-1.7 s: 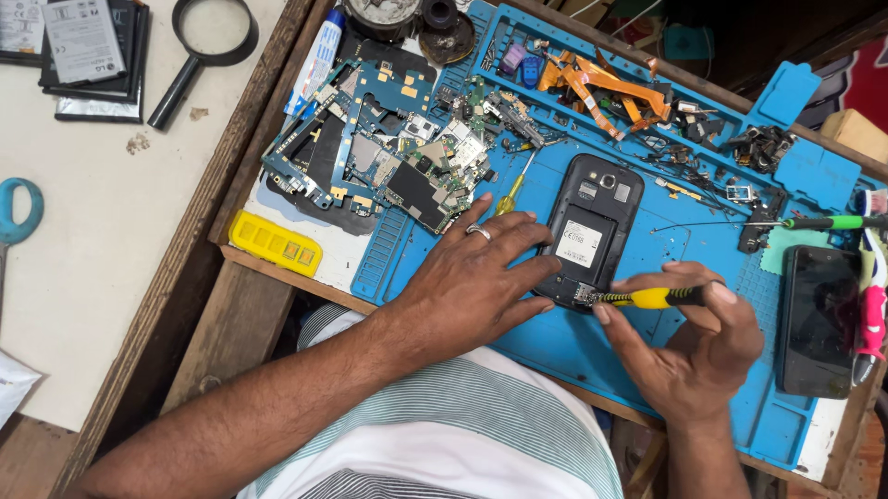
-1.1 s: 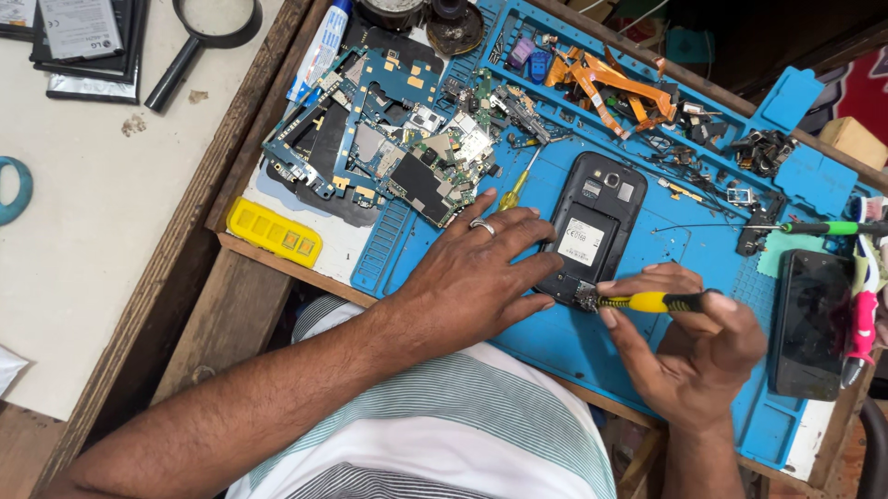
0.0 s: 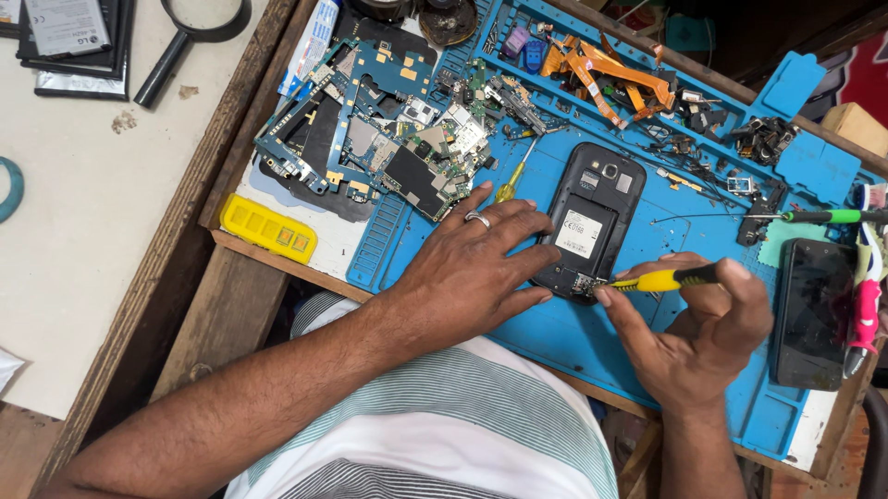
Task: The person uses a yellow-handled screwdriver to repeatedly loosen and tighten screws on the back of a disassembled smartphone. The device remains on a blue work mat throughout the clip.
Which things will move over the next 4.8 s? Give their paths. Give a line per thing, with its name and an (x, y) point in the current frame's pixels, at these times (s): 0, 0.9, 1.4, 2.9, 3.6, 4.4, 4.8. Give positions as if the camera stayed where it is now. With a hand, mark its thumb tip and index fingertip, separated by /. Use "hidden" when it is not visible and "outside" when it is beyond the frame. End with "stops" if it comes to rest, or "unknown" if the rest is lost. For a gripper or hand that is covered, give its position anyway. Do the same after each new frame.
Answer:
yellow and black screwdriver: (662, 280) (662, 281) (653, 288) (692, 267) (671, 261) (642, 294) (658, 283)
right hand: (602, 293)/(714, 266) (596, 297)/(715, 264) (603, 300)/(714, 265) (631, 282)/(759, 250) (617, 282)/(736, 238) (596, 299)/(698, 271) (596, 300)/(703, 272)

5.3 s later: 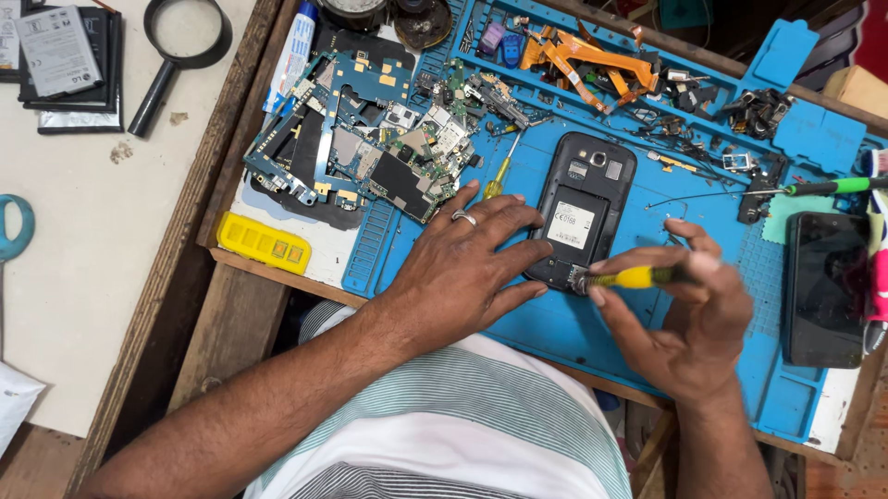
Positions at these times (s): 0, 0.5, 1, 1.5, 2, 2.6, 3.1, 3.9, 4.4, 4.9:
yellow and black screwdriver: (638, 277) (643, 278) (647, 274) (646, 280) (650, 264) (646, 273) (646, 269) (718, 243) (667, 246) (664, 245)
right hand: (597, 285)/(694, 245) (594, 297)/(681, 254) (601, 291)/(704, 253) (595, 288)/(696, 255) (594, 280)/(702, 242) (596, 291)/(695, 250) (594, 282)/(696, 238) (662, 259)/(802, 211) (621, 258)/(744, 204) (615, 258)/(723, 210)

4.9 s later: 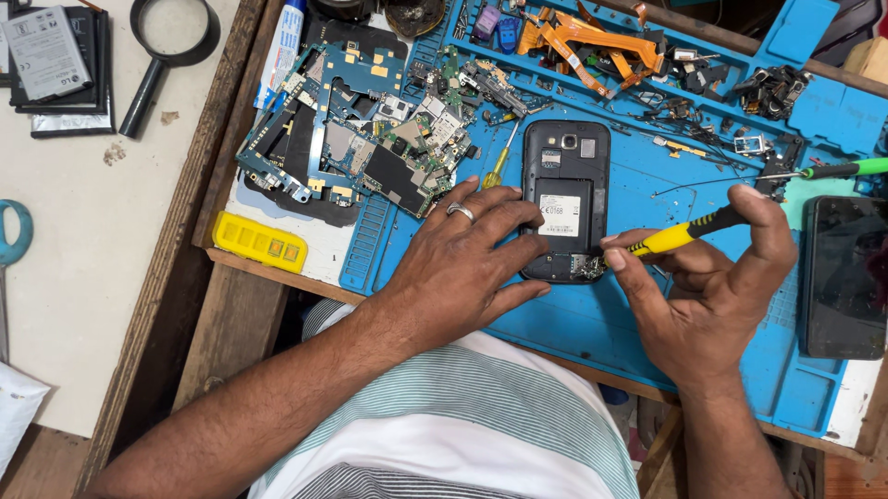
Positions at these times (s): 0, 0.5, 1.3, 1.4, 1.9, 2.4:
yellow and black screwdriver: (670, 238) (669, 246) (659, 254) (655, 257) (664, 249) (661, 249)
right hand: (619, 253)/(732, 201) (622, 255)/(726, 209) (611, 261)/(716, 224) (606, 264)/(710, 229) (613, 272)/(721, 222) (607, 270)/(715, 222)

